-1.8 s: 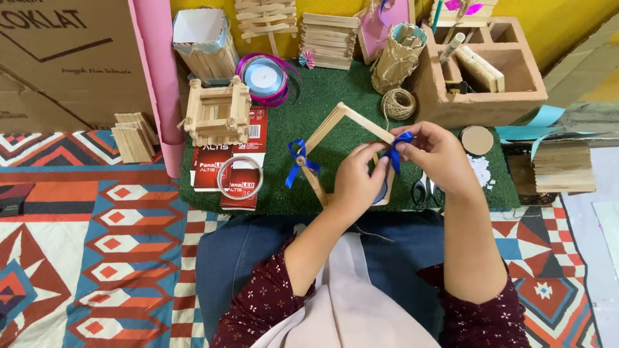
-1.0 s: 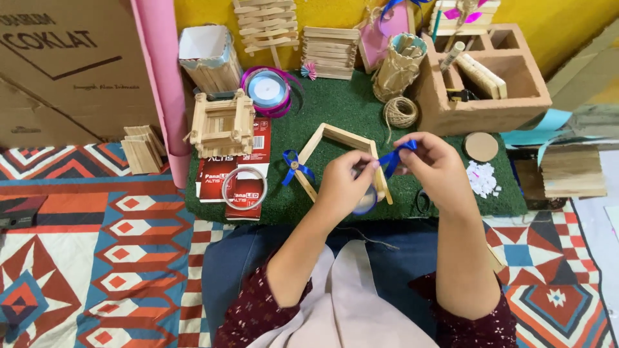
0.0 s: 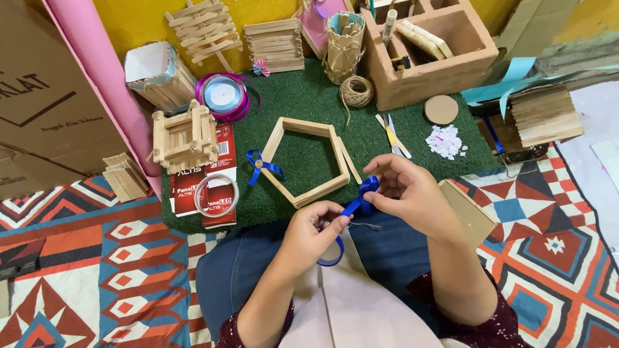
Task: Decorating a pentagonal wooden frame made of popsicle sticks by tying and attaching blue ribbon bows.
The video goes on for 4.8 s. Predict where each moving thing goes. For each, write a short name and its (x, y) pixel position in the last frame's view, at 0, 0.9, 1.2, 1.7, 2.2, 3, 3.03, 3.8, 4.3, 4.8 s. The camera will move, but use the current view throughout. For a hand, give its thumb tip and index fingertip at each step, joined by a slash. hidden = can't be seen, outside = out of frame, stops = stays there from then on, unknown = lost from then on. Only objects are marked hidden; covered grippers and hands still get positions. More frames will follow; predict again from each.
blue ribbon piece: (365, 193) (404, 196) (384, 216) (371, 201) (378, 188) (407, 163) (407, 162) (404, 153) stops
dark blue ribbon spool: (331, 251) (352, 256) (345, 251) (334, 243) (337, 231) (357, 203) (357, 203) (352, 190) stops
black-handled scissors: (393, 138) (393, 138) (393, 138) (403, 153) (392, 254) (390, 187) (390, 186) (389, 177) stops
left hand: (345, 219)/(348, 219) (367, 217)/(373, 218) (354, 213)/(360, 212) (339, 205)/(344, 206) (340, 193)/(344, 195) (363, 166)/(371, 168) (364, 165)/(371, 167) (364, 156)/(368, 160) stops
right hand: (368, 196)/(367, 169) (397, 208)/(395, 177) (413, 174)/(416, 160) (407, 174)/(414, 161) (398, 298)/(386, 262) (376, 209)/(389, 206) (376, 208)/(390, 206) (374, 194)/(388, 193) (374, 198)/(384, 195) (375, 198)/(388, 198)

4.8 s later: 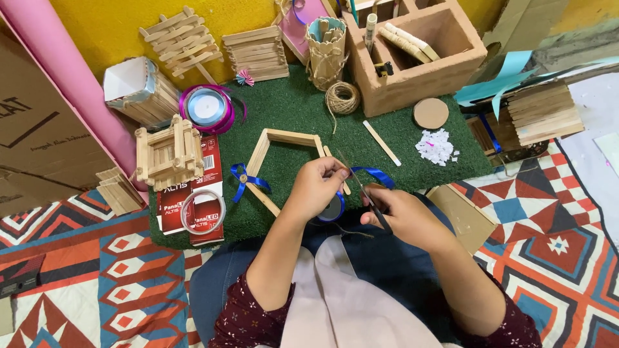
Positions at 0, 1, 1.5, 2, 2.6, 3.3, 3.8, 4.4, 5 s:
blue ribbon piece: (377, 175) (370, 164) (370, 164) (370, 164) (370, 164) (339, 213) (304, 218) (290, 224) (320, 218)
dark blue ribbon spool: (333, 207) (321, 203) (251, 233) (185, 221) (196, 206) (189, 212) stops
black-handled scissors: (367, 195) (370, 189) (397, 152) (394, 158) (394, 157) (392, 197) (368, 163) (357, 178) (357, 178)
left hand: (344, 173)/(350, 175) (333, 167)/(339, 169) (241, 195)/(258, 187) (171, 217)/(167, 193) (187, 197)/(168, 184) (343, 213)/(342, 210) (304, 212)/(311, 212) (285, 205)/(287, 198) (317, 225)/(317, 217)
right hand: (355, 216)/(371, 214) (362, 216)/(370, 206) (418, 156)/(385, 143) (396, 174)/(382, 129) (404, 169)/(383, 153) (404, 224)/(372, 172) (382, 187)/(383, 168) (307, 250)/(305, 245) (327, 228)/(316, 222)

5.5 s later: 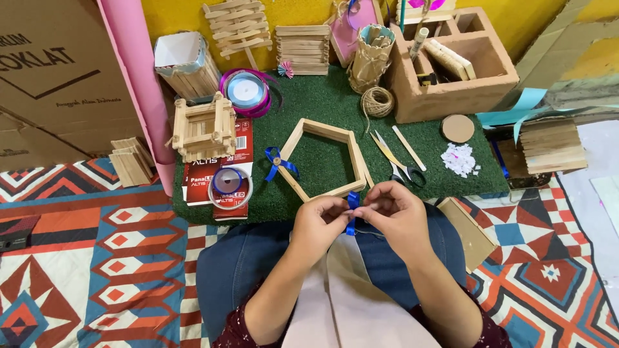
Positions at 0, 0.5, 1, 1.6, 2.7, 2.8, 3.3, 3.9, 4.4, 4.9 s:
pentagonal popsicle-stick frame: (322, 160) (322, 160) (322, 160) (322, 160) (323, 153) (325, 152) (322, 148) (325, 147) (323, 148) (322, 140)
blue ribbon piece: (353, 206) (351, 202) (347, 208) (344, 206) (364, 133) (370, 133) (372, 137) (374, 142) (370, 146) (368, 140)
left hand: (350, 216)/(351, 209) (354, 222)/(352, 217) (348, 214)/(348, 214) (339, 211)/(346, 205) (311, 194)/(254, 165) (306, 190)/(252, 162) (304, 186)/(254, 158) (306, 187)/(256, 164) (306, 187)/(253, 165) (303, 181)/(254, 153)
right hand: (357, 212)/(369, 199) (352, 210)/(369, 209) (358, 217)/(360, 208) (354, 210)/(352, 203) (367, 138)/(371, 133) (373, 138)/(375, 134) (379, 142)/(380, 134) (376, 146)/(379, 141) (374, 146)/(378, 142) (372, 139)/(374, 133)

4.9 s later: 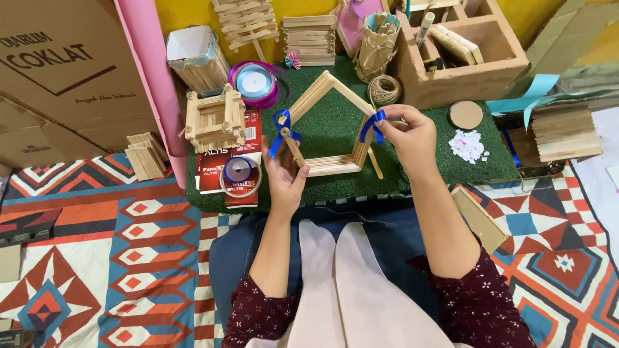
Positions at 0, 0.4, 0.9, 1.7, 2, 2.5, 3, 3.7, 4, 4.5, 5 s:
pentagonal popsicle-stick frame: (329, 127) (325, 131) (325, 128) (323, 126) (322, 124) (321, 121) (320, 121) (321, 121) (322, 123) (320, 122) (316, 123)
blue ribbon piece: (373, 124) (370, 130) (374, 122) (368, 113) (366, 109) (364, 105) (362, 105) (365, 103) (364, 105) (365, 104) (361, 100)
left hand: (310, 167)/(261, 139) (306, 169)/(269, 137) (306, 168)/(285, 142) (305, 166)/(283, 138) (303, 164)/(280, 135) (304, 161)/(280, 132) (302, 163)/(277, 134) (305, 163)/(279, 132) (306, 163)/(279, 132) (301, 163)/(278, 134) (299, 166)/(274, 139)
right hand: (378, 123)/(380, 117) (372, 129)/(377, 127) (377, 126)/(381, 122) (372, 119)/(376, 111) (369, 115)/(374, 107) (367, 113)/(366, 94) (363, 111)/(361, 91) (366, 111)/(366, 91) (367, 113)/(367, 97) (366, 112)/(371, 98) (365, 108)/(367, 91)

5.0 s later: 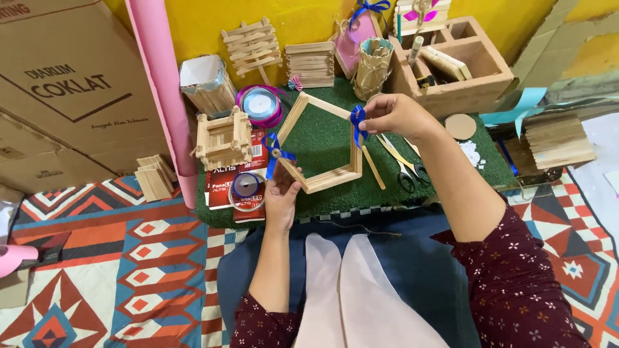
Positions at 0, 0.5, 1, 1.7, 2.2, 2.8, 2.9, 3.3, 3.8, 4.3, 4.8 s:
pentagonal popsicle-stick frame: (317, 144) (316, 147) (318, 147) (327, 165) stops
blue ribbon piece: (358, 122) (358, 134) (360, 137) (404, 175) (354, 217) (351, 221) (352, 221) (353, 227) (346, 225) (342, 225) (367, 215)
left hand: (303, 184)/(279, 160) (304, 188)/(279, 163) (300, 183)/(280, 161) (304, 183)/(285, 172) (359, 222)/(355, 213) (353, 224)/(354, 219) (353, 225)/(353, 220) (355, 228)/(358, 225) (351, 224)/(351, 217) (342, 224)/(341, 219) (330, 238)/(334, 235)
right hand: (362, 129)/(363, 114) (359, 143)/(362, 124) (362, 143)/(365, 128) (405, 173)/(409, 165) (362, 223)/(362, 211) (363, 226)/(364, 219) (365, 224)/(365, 218) (362, 229)/(367, 223) (361, 228)/(363, 220) (356, 231)/(357, 223) (403, 188)/(403, 180)

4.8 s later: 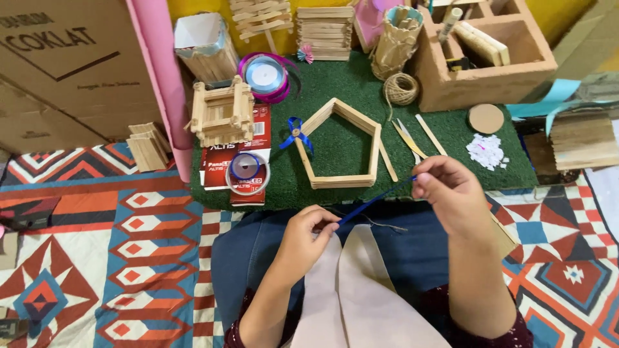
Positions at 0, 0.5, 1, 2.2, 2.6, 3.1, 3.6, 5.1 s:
blue ribbon piece: (375, 200) (410, 135) (405, 137) stops
dark blue ribbon spool: (246, 166) (246, 166) (232, 161) (216, 159) stops
black-handled scissors: (413, 147) (413, 147) (413, 147) (413, 147) (413, 147) (413, 147) (413, 147) (419, 245)
white tape roll: (248, 174) (248, 174) (248, 174) (252, 169) (285, 169) (359, 201) (369, 234) (360, 243)
left hand: (336, 225)/(340, 222) (263, 179)/(239, 156) (235, 168)/(230, 152) (278, 182)/(266, 172) (305, 189)/(294, 184) (351, 221)/(348, 190) (362, 227)/(363, 216) (360, 240)/(363, 215)
right hand: (421, 177)/(422, 168) (417, 137)/(412, 126) (409, 164)/(408, 150) (413, 187)/(410, 173) (365, 190)/(357, 184) (364, 211)/(363, 201) (437, 177)/(443, 167) (431, 291)/(428, 244)

